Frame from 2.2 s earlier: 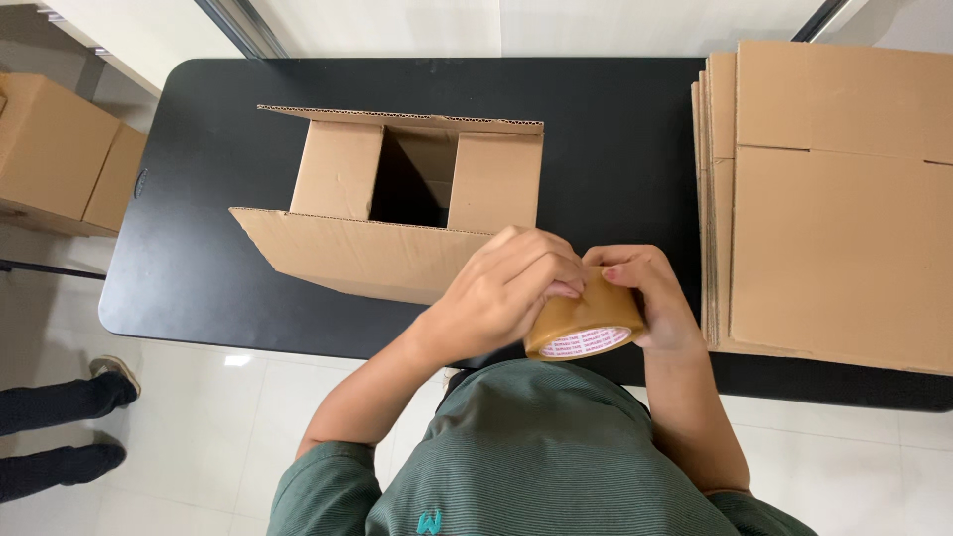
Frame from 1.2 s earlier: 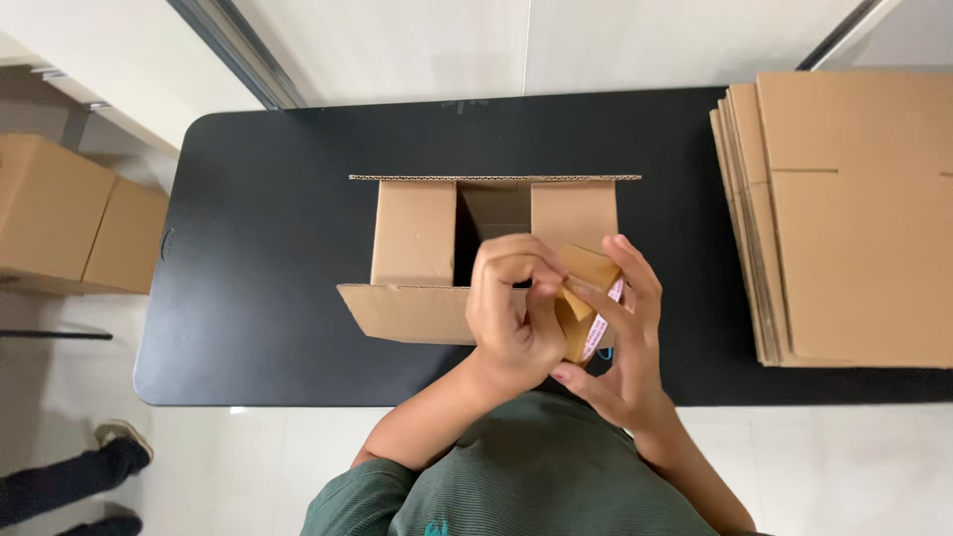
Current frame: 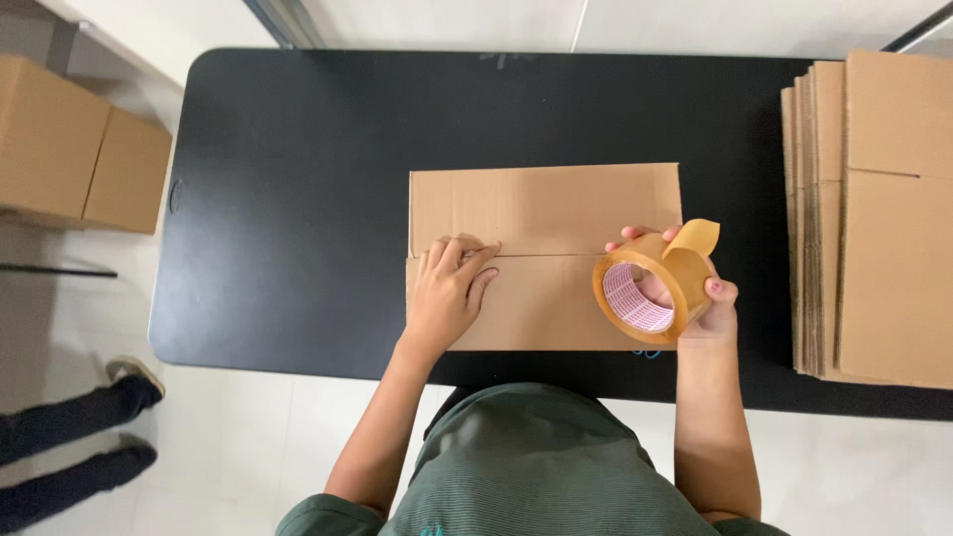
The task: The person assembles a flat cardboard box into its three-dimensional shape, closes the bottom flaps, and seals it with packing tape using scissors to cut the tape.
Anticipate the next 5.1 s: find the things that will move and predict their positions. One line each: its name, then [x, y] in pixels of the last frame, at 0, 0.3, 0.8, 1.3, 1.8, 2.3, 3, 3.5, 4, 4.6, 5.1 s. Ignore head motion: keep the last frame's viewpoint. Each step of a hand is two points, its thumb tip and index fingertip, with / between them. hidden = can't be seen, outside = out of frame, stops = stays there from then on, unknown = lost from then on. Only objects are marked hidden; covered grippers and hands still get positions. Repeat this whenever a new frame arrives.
roll of brown packing tape: [652, 290] [652, 298] [616, 291] [534, 273] [520, 263] [516, 263] [508, 259] [510, 262] [518, 270] [523, 277] [518, 279]
left hand: [497, 273]/[500, 251] [503, 274]/[500, 255] [502, 269]/[500, 256] [442, 240]/[475, 237] [457, 240]/[454, 256] [442, 249]/[445, 257] [364, 243]/[373, 256] [349, 250]/[357, 265] [368, 254]/[376, 270] [381, 255]/[388, 271] [362, 251]/[366, 269]
right hand: [710, 291]/[665, 240] [710, 295]/[662, 247] [633, 282]/[612, 241] [496, 278]/[479, 258] [475, 249]/[463, 213] [527, 287]/[542, 243] [518, 280]/[530, 237] [510, 278]/[520, 232] [518, 285]/[529, 249] [510, 293]/[527, 255] [510, 292]/[525, 259]

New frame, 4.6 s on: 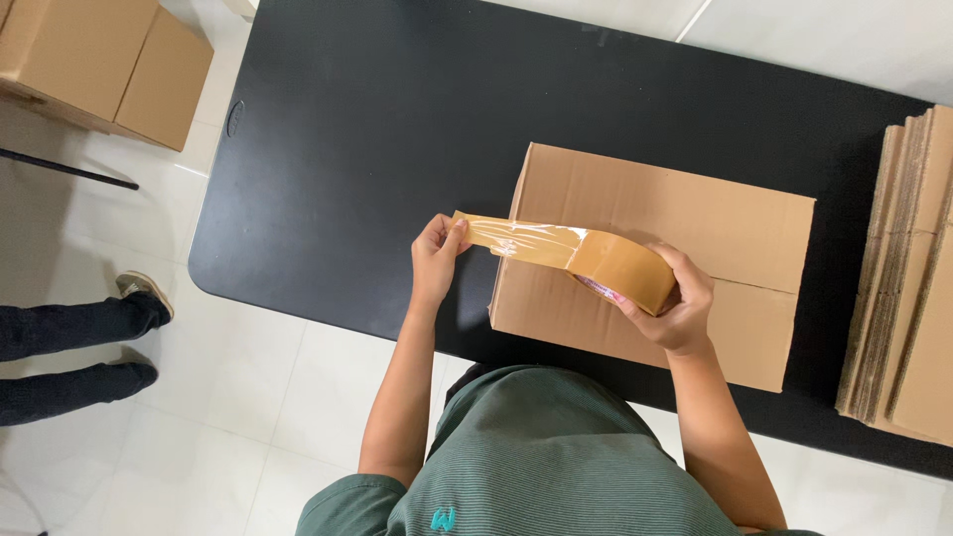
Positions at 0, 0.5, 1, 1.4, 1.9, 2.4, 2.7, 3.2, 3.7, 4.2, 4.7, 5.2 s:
left hand: [463, 220]/[465, 238] [448, 213]/[447, 232] [452, 216]/[452, 235] [449, 216]/[450, 235] [442, 217]/[443, 233] [450, 217]/[450, 234] [454, 218]/[455, 234] [473, 224]/[478, 236] [502, 231]/[503, 246] [499, 267]/[517, 211] [492, 253]/[505, 242] [549, 318]/[565, 193]
right hand: [614, 289]/[642, 252] [616, 288]/[641, 256] [614, 295]/[639, 261] [612, 296]/[637, 260] [612, 297]/[641, 275] [612, 304]/[644, 276] [614, 304]/[648, 279] [614, 302]/[649, 279] [614, 303]/[648, 278] [611, 304]/[645, 277] [618, 307]/[654, 279] [628, 307]/[661, 268]

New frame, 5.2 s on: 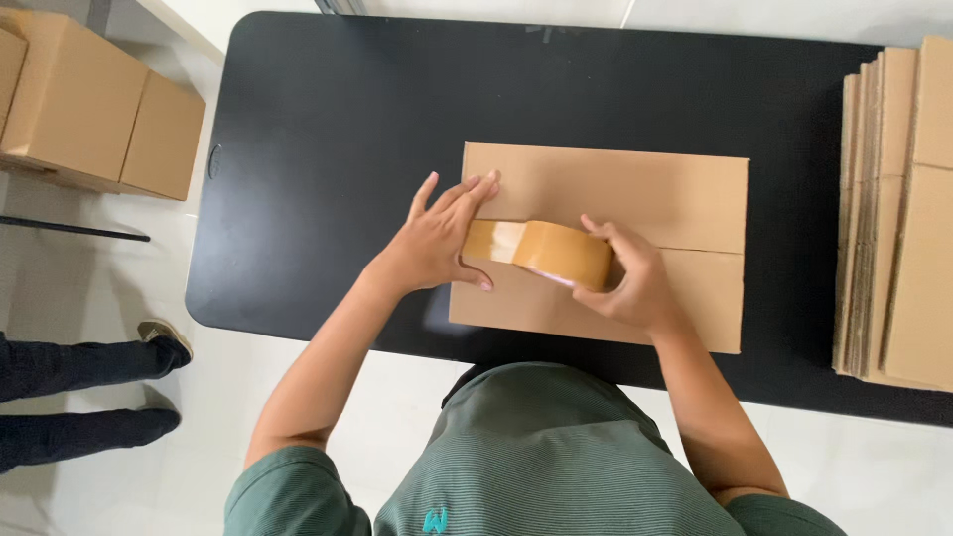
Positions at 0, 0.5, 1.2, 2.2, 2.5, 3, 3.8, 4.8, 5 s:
brown cardboard box: [600, 247] [591, 247] [584, 244] [584, 243] [578, 245] [567, 242] [526, 224] [607, 248] [607, 248]
roll of brown packing tape: [564, 255] [811, 272] [782, 265] [766, 266] [761, 267] [752, 269] [775, 264] [781, 279] [757, 272]
blue-handled scissors: hidden hidden hidden hidden [715, 325] [715, 325] [715, 325] [774, 343] [799, 312]
left hand: [495, 304]/[494, 182] [497, 294]/[505, 182] [504, 297]/[500, 193] [792, 344]/[743, 237] [579, 242]/[532, 196] [479, 200]/[492, 234] [389, 235]/[388, 231] [843, 274]/[776, 256] [790, 267]/[757, 257]
right hand: [565, 282]/[589, 241] [789, 277]/[826, 260] [772, 281]/[788, 253] [773, 265]/[774, 254] [768, 264]/[770, 255] [756, 269]/[758, 255] [762, 269]/[811, 235] [752, 361]/[746, 355] [763, 320]/[767, 311]

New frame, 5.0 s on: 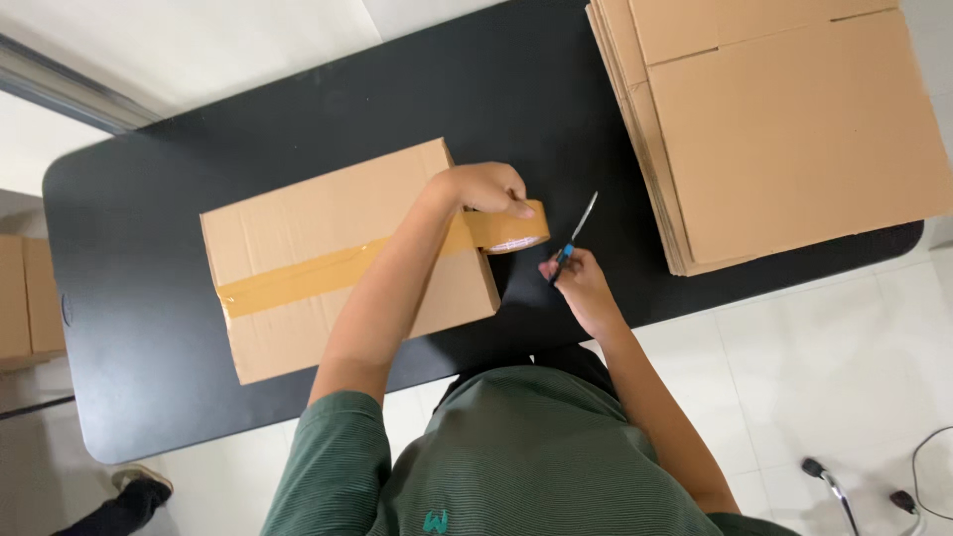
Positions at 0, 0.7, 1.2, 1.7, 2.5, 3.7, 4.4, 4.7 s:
roll of brown packing tape: [514, 226] [526, 205] [559, 194] [573, 177] [570, 172] [572, 171] [581, 166] [585, 186]
blue-handled scissors: [570, 246] [573, 210] [601, 190] [547, 284] [530, 243] [530, 245] [529, 250] [580, 288]
left hand: [530, 212]/[515, 211] [529, 184]/[525, 195] [556, 184]/[549, 195] [554, 179]/[559, 178] [553, 177]/[559, 173] [555, 174]/[561, 170] [565, 170]/[573, 167] [602, 217]/[599, 197]
right hand: [549, 264]/[560, 253] [542, 206]/[581, 206] [566, 195]/[613, 185] [538, 295]/[540, 305] [522, 253]/[530, 270] [521, 258]/[530, 272] [523, 266]/[531, 281] [573, 299]/[586, 297]

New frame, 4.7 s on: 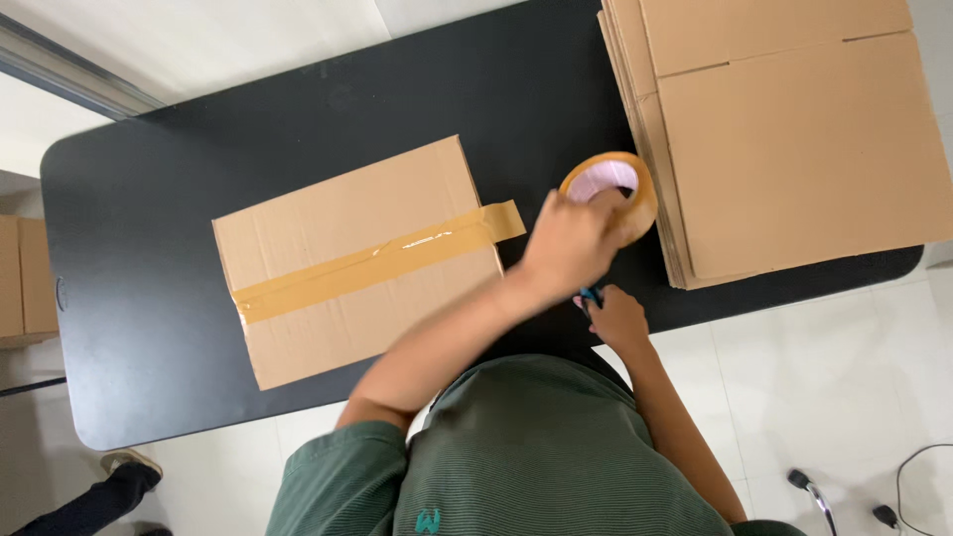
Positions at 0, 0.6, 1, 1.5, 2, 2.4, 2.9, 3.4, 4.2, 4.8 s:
brown cardboard box: [360, 262] [360, 262] [360, 262] [360, 262] [358, 257] [356, 260] [359, 259] [362, 259] [332, 289] [309, 298]
roll of brown packing tape: [609, 198] [564, 263] stops
blue-handled scissors: [591, 295] [609, 271] stops
left hand: [624, 230]/[622, 210] [577, 285]/[579, 287] [580, 299]/[586, 281] [581, 342]/[596, 330] [406, 269]/[356, 239] [391, 275]/[328, 254] [396, 273]/[331, 251] [397, 273]/[331, 248] [119, 292]/[169, 250] [115, 353]/[137, 317]
right hand: [584, 305]/[596, 303] [621, 293]/[628, 277] [609, 273]/[618, 261] [527, 198]/[498, 218] [502, 213]/[502, 222] [488, 220]/[489, 234] [507, 235]/[493, 196] [506, 236]/[493, 206] [450, 181]/[436, 180] [434, 244]/[430, 246]

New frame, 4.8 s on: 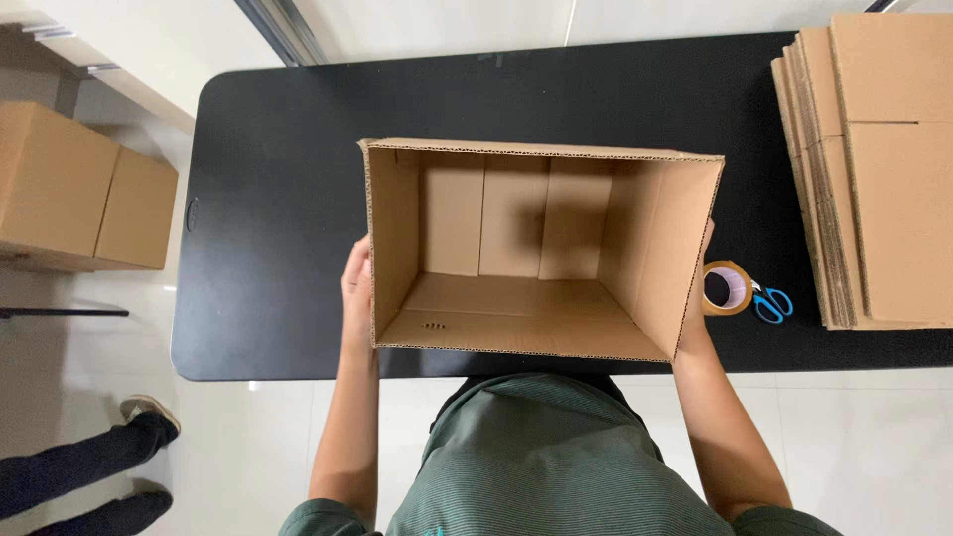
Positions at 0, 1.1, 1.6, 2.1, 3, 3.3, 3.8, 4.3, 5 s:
brown cardboard box: [533, 250] [534, 272] [538, 267] [539, 263] [535, 273] [539, 270] [537, 270] [533, 274] [529, 272]
roll of brown packing tape: [724, 287] [724, 287] [724, 287] [724, 287] [724, 287] [718, 284] [696, 249] [542, 266] [513, 264]
left hand: [366, 256]/[382, 229] [484, 327]/[472, 273] [497, 331]/[496, 278] [493, 297]/[485, 214] [529, 298]/[528, 260] [518, 289]/[527, 258] [516, 288]/[522, 260] [500, 282]/[509, 259] [490, 266]/[482, 242]
right hand: [695, 218]/[684, 220] [590, 285]/[594, 236] [620, 268]/[603, 239] [547, 330]/[554, 285] [602, 328]/[601, 325] [722, 308]/[726, 288] [704, 258]/[704, 245] [562, 267]/[544, 255] [521, 262]/[502, 249]

